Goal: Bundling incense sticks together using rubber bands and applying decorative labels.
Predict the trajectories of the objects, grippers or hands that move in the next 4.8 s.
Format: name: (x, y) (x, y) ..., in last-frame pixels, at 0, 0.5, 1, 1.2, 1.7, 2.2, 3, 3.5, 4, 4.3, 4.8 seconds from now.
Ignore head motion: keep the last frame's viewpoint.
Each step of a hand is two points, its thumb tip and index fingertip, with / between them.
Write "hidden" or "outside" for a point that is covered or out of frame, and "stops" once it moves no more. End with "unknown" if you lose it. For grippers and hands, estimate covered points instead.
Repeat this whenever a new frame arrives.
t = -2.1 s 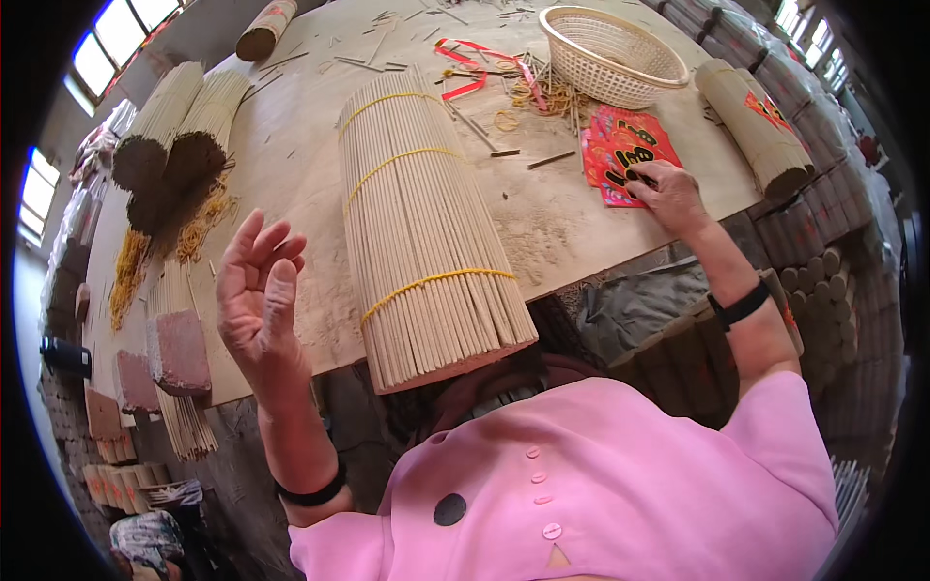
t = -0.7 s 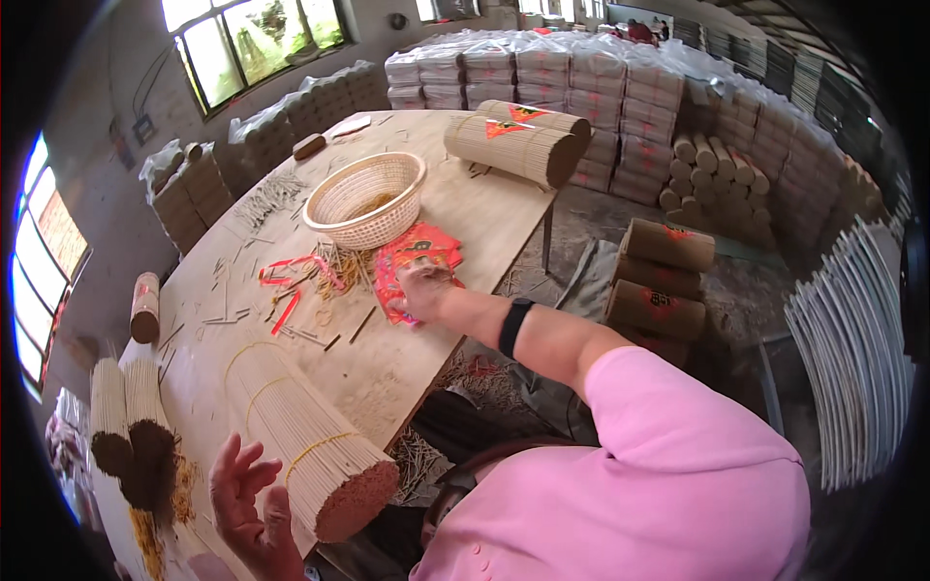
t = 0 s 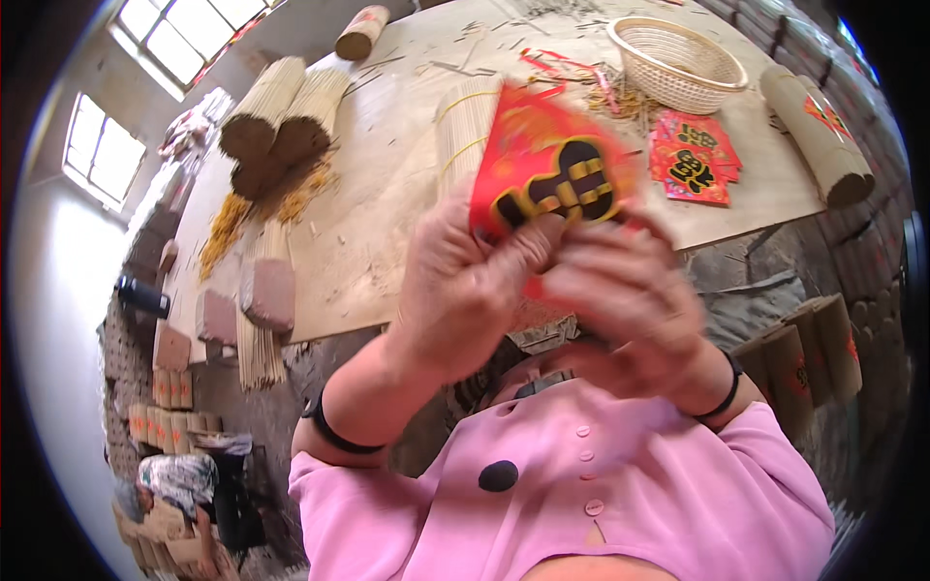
incense bundle with three yellow bands: (462, 145) (462, 145) (462, 145) (462, 145) (462, 145) (462, 145) (462, 145) (462, 145) (478, 184) (494, 168) (477, 167)
red diamond label with black character: (552, 182) (573, 157) (504, 196) (512, 199) (501, 203) (496, 164) (476, 150) (481, 158) (504, 155) (480, 165) (442, 157)
left hand: (560, 239)/(558, 184) (504, 104)/(497, 50) (463, 151)/(462, 144) (458, 160)/(457, 155) (458, 129)/(458, 134) (465, 157)/(457, 154) (446, 184)/(447, 171) (448, 171)/(444, 165) (461, 161)/(484, 173) (421, 162)/(466, 169) (423, 161)/(470, 168)
right hand: (550, 347)/(556, 284) (660, 172)/(661, 103) (514, 306)/(515, 190) (516, 285)/(532, 171) (517, 294)/(519, 182) (514, 204)/(522, 141) (494, 242)/(499, 157) (466, 213)/(461, 156) (538, 156)/(516, 176) (576, 109)/(579, 139) (546, 109)/(521, 141)

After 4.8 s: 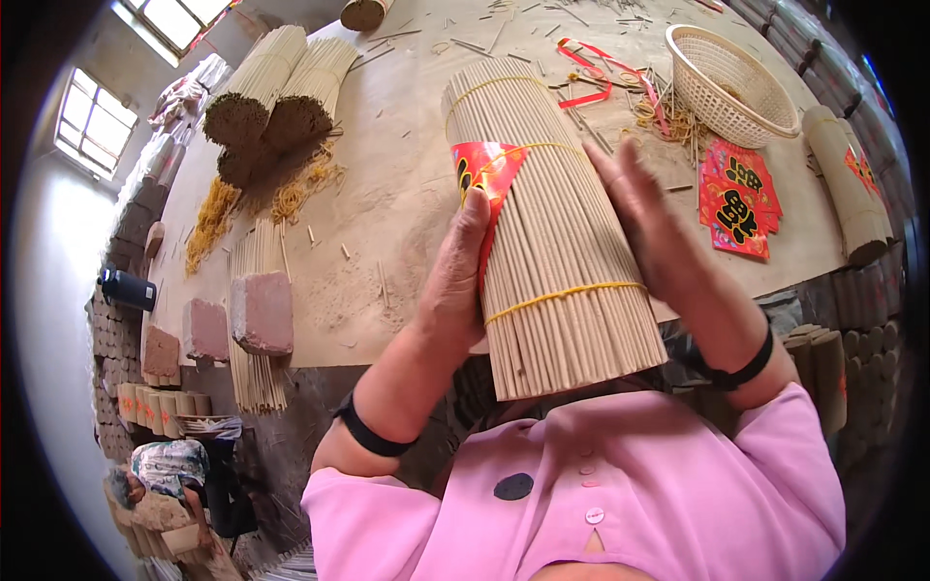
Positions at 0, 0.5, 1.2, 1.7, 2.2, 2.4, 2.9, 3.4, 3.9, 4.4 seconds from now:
incense bundle with three yellow bands: (545, 225) (523, 250) (530, 250) (495, 277) (552, 238) (535, 201) (543, 127) (558, 158) stops
red diamond label with black character: (480, 177) (444, 220) (495, 214) (531, 210) hidden hidden hidden hidden hidden hidden
left hand: (461, 187)/(508, 189) (441, 201)/(482, 190) (441, 205)/(499, 192) (414, 203)/(458, 203) (441, 317)/(286, 47) (536, 273)/(402, 32) (537, 314)/(445, 103) outside outside (498, 488)/(474, 404)
right hand: (621, 145)/(569, 161) (576, 152)/(561, 169) (566, 123)/(543, 152) (500, 180)/(514, 188) (706, 107)/(627, 38) (707, 258)/(598, 111) (605, 271)/(588, 77) (679, 256)/(697, 162) (637, 248)/(657, 210) (660, 239)/(659, 202)

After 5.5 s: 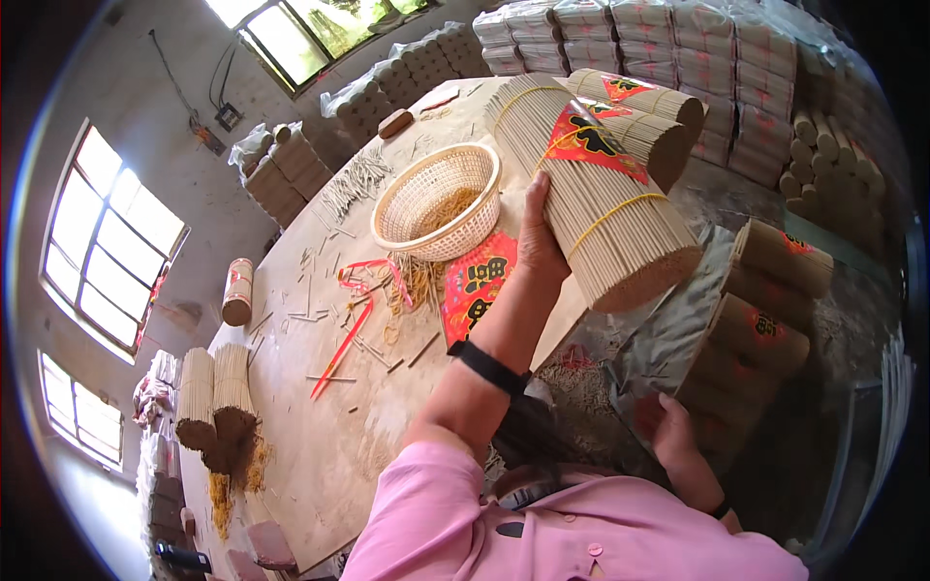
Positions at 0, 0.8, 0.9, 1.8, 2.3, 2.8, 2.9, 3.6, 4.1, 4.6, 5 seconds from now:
incense bundle with three yellow bands: (593, 189) (564, 175) (549, 190) stops
incense bundle with one yellow band: (196, 397) (196, 397) (196, 397) (196, 397) (203, 401) (202, 382) (205, 387) (317, 474) (303, 475) (296, 473) (310, 468)
left hand: (533, 173)/(570, 170) (547, 164)/(563, 173) (538, 220)/(531, 201) (146, 415)/(147, 428) (166, 395)/(187, 403) (177, 376)/(203, 374) (172, 378)/(196, 373) (288, 502)/(297, 485) (341, 545)/(301, 490) (366, 540)/(310, 476) (275, 477)/(306, 448)
right hand: (664, 395)/(651, 398) (668, 380)/(655, 381) (635, 379)/(621, 382) (177, 308)/(195, 296) (192, 365)/(210, 369) (193, 362)/(196, 373) (187, 359)/(191, 371) (349, 412)/(365, 412) (313, 430)/(304, 424) (303, 411)/(303, 404) (287, 429)/(308, 431)

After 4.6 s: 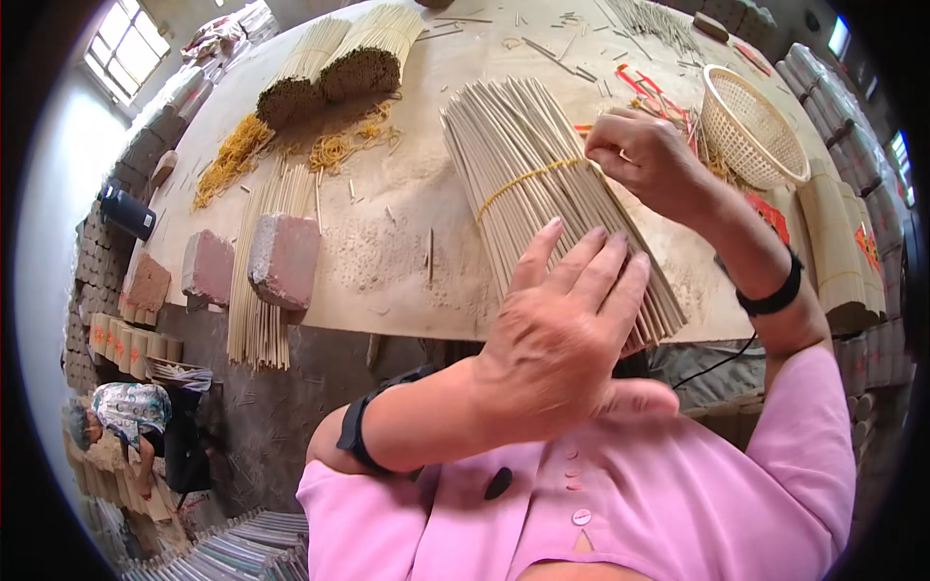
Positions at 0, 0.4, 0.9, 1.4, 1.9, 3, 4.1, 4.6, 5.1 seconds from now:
incense bundle with one yellow band: (549, 211) (566, 220) (561, 220) (549, 212) (544, 215) (520, 241) (520, 241) (547, 221) (543, 229)
left hand: (657, 402)/(616, 246) (504, 187)/(537, 182) (479, 176)/(519, 175) (474, 176)/(520, 177) (475, 184)/(509, 179) (416, 179)/(372, 113) (467, 233)/(411, 130) (457, 187)/(458, 188) (465, 193)/(502, 189)
right hand: (607, 150)/(606, 142) (615, 155)/(569, 170) (630, 146)/(586, 159) (614, 153)/(574, 178) (616, 141)/(573, 165) (650, 183)/(616, 112) (725, 222)/(736, 165) (602, 169)/(588, 175) (586, 153)/(557, 174)

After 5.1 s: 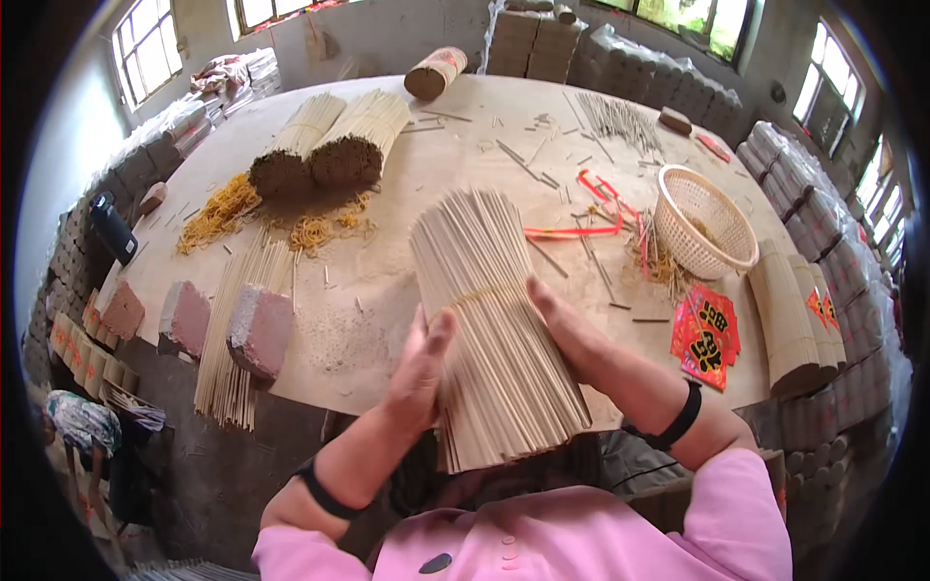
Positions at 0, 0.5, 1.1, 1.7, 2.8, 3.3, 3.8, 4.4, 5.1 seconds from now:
incense bundle with one yellow band: (494, 331) (452, 330) (558, 251) (596, 281) (613, 281) (620, 258) (591, 278) (560, 248) (526, 250)
left hand: (427, 297)/(461, 293) (383, 304)/(426, 308) (523, 380)/(457, 177) (499, 381)/(492, 192) (519, 436)/(458, 154) (577, 403)/(530, 186) (566, 402)/(435, 213) (563, 364)/(475, 190) (528, 389)/(417, 199)
right hand: (536, 265)/(512, 280) (468, 284)/(473, 305) (578, 384)/(625, 186) (645, 384)/(637, 222) (660, 415)/(643, 237) (619, 377)/(643, 229) (700, 285)/(629, 231) (681, 229)/(607, 189) (653, 235)/(570, 197)

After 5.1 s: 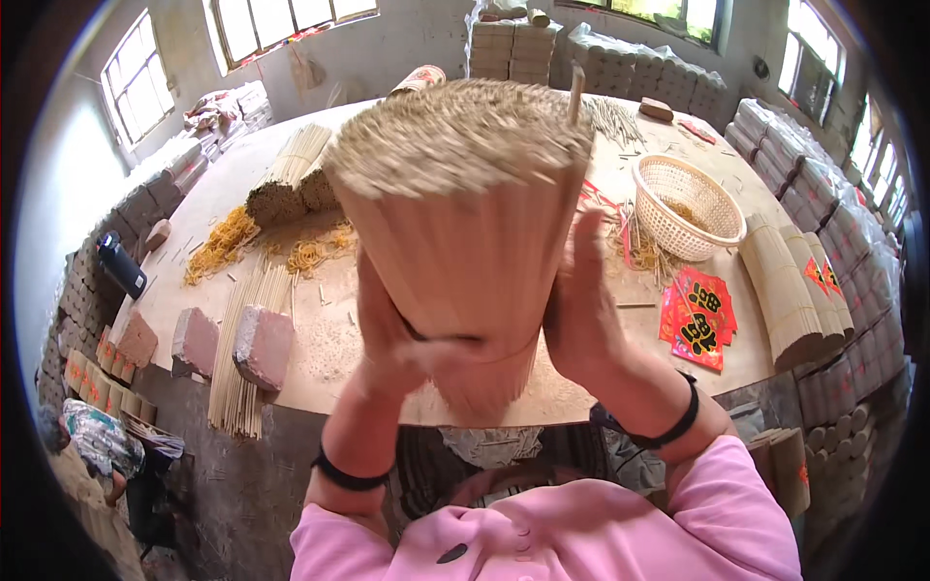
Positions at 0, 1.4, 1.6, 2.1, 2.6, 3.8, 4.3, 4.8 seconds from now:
incense bundle with one yellow band: (468, 247) (504, 270) (504, 269) (507, 266) (510, 252) (512, 252) (506, 215) (423, 259)
left hand: (478, 373)/(377, 214) (460, 380)/(418, 226) (466, 391)/(426, 244) (511, 376)/(416, 274) (519, 346)/(401, 280) (561, 400)/(359, 267) (548, 356)/(349, 210) (452, 342)/(306, 215)
right hand: (594, 218)/(522, 195) (536, 361)/(548, 236) (530, 383)/(543, 257) (524, 387)/(552, 274) (521, 377)/(591, 317) (673, 196)/(569, 170) (605, 156)/(521, 147) (541, 157)/(456, 171)

